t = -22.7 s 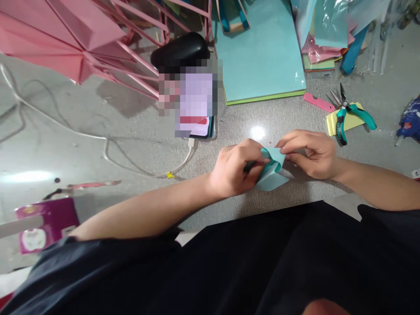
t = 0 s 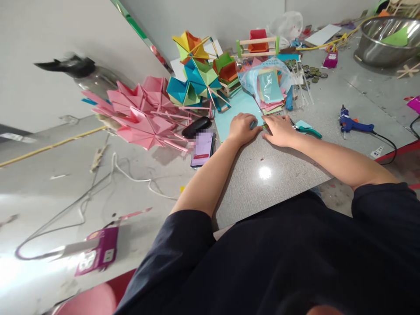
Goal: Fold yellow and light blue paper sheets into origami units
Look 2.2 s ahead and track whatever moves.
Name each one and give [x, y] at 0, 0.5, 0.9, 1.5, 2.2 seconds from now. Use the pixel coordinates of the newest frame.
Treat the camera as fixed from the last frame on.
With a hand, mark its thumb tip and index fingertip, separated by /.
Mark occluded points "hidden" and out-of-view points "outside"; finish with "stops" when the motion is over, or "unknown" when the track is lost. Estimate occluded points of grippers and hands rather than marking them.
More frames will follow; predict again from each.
flat light blue paper sheet: [236, 109] [236, 109] [236, 109] [237, 110] [251, 137]
right hand: [263, 134]/[260, 119] [264, 132]/[258, 112] [264, 133]/[256, 111] [265, 131]/[259, 113] [267, 129]/[259, 121]

